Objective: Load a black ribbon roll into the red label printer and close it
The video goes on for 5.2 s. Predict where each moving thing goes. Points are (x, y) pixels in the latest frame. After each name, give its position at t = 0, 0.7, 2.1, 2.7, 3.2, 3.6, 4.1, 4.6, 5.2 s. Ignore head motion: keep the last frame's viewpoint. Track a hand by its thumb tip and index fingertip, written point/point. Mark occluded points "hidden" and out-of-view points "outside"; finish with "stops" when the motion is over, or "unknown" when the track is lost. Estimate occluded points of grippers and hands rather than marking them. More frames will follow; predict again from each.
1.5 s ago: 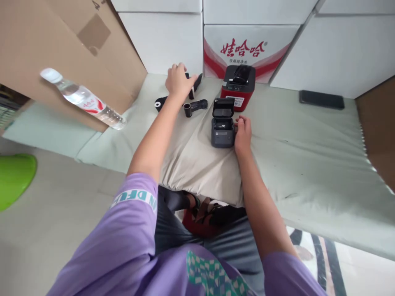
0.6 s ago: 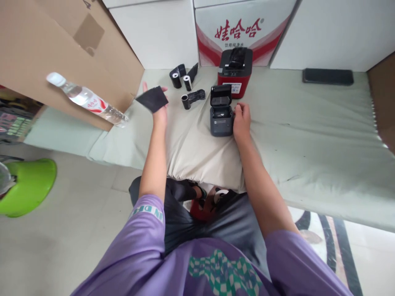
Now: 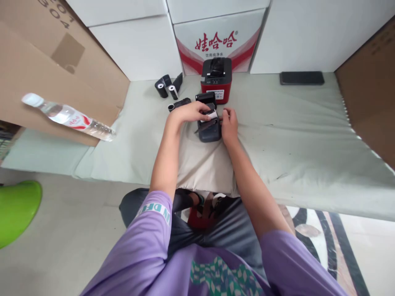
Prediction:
left hand: (210, 119)/(209, 119) (209, 121)/(212, 117) (217, 139)/(217, 123) (214, 104)/(216, 97) (209, 104)/(213, 100) (206, 117)/(210, 111) (205, 120)/(211, 112) (207, 120)/(211, 112) (200, 104)/(206, 107)
right hand: (224, 108)/(222, 110) (224, 108)/(222, 110) (223, 108)/(224, 101) (223, 109)/(226, 99) (218, 110)/(220, 102) (216, 111)/(218, 106) (213, 112)/(214, 107) (214, 114)/(215, 108) (214, 135)/(217, 121)

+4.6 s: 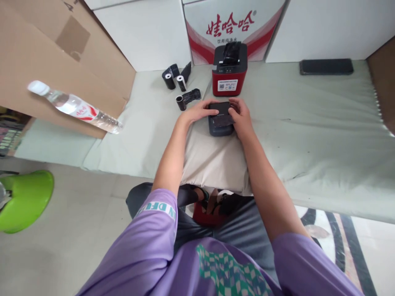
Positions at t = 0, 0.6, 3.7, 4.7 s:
small dark gray label printer: (220, 120) (221, 119) (264, 82) (264, 82)
red label printer with black lid: (230, 70) (230, 70) (224, 92) (227, 118)
left hand: (217, 113)/(222, 104) (210, 95)/(217, 98) unknown
right hand: (225, 107)/(227, 100) (224, 129)/(228, 114) (216, 116)/(244, 81) (249, 102)/(247, 93)

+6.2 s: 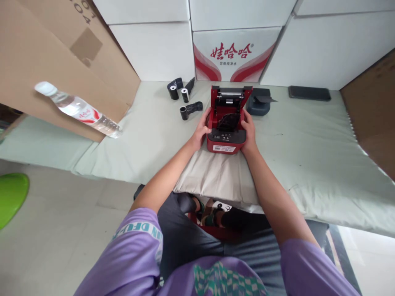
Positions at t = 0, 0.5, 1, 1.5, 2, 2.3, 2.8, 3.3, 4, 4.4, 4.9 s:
glossy black ribbon roll: (187, 111) (187, 111) (187, 111) (187, 111) (187, 111) (187, 111) (187, 111) (187, 111) (209, 86) (225, 122) (229, 126)
black ribbon roll with white core: (227, 123) (227, 123) (227, 123) (228, 127) (229, 122) (175, 72) (174, 104) (175, 107) stops
left hand: (212, 127)/(214, 107) (210, 130)/(213, 109) (209, 117)/(214, 112) (220, 126)/(227, 125) (223, 124)/(233, 119) (183, 78)/(174, 67) (178, 109)/(174, 107) (179, 103)/(173, 102) (212, 103)/(214, 69) (225, 127)/(228, 122) (225, 126)/(231, 128)

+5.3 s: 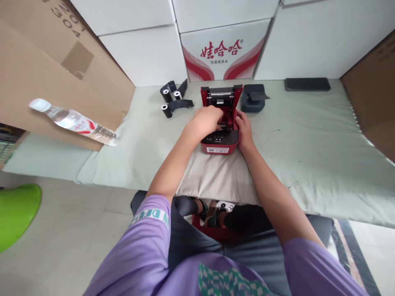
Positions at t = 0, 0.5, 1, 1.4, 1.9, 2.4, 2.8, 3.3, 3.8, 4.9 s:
red label printer with black lid: (220, 132) (219, 132) (220, 132) (220, 133) (220, 131) (219, 130) (219, 130) (219, 130) (220, 130) (220, 89)
glossy black ribbon roll: (223, 126) (222, 127) (225, 126) (221, 126) (223, 127) (220, 127) (220, 127) (220, 127) (221, 126) (220, 79)
left hand: (217, 127)/(219, 123) (224, 121)/(218, 127) (220, 123)/(220, 130) (213, 124)/(215, 127) (212, 126)/(214, 129) (208, 120)/(206, 109) (209, 121)/(208, 114) (210, 122)/(209, 114) (203, 121)/(208, 112) (208, 83)/(214, 80)
right hand: (235, 116)/(231, 111) (236, 116)/(231, 111) (240, 116)/(242, 96) (241, 113)/(239, 97) (243, 112)/(236, 111) (235, 120)/(230, 106) (233, 120)/(229, 108) (231, 125)/(231, 106) (234, 125)/(238, 113) (212, 100)/(227, 77)

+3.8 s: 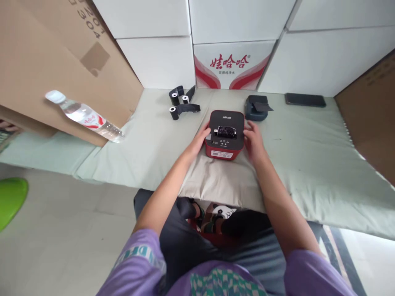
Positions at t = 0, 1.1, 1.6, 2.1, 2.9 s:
small dark gray label printer: (257, 108) (257, 108) (257, 108) (255, 112) (216, 133)
red label printer with black lid: (225, 135) (226, 97) stops
glossy black ribbon roll: (226, 132) (227, 88) stops
left hand: (210, 125)/(215, 117) (215, 91)/(221, 88) (210, 114)/(215, 115) (207, 120)/(211, 120) (208, 121)/(214, 123)
right hand: (240, 131)/(242, 120) (219, 106)/(234, 87) (251, 122)/(255, 123) (244, 121)/(261, 112) (209, 148)/(229, 127)

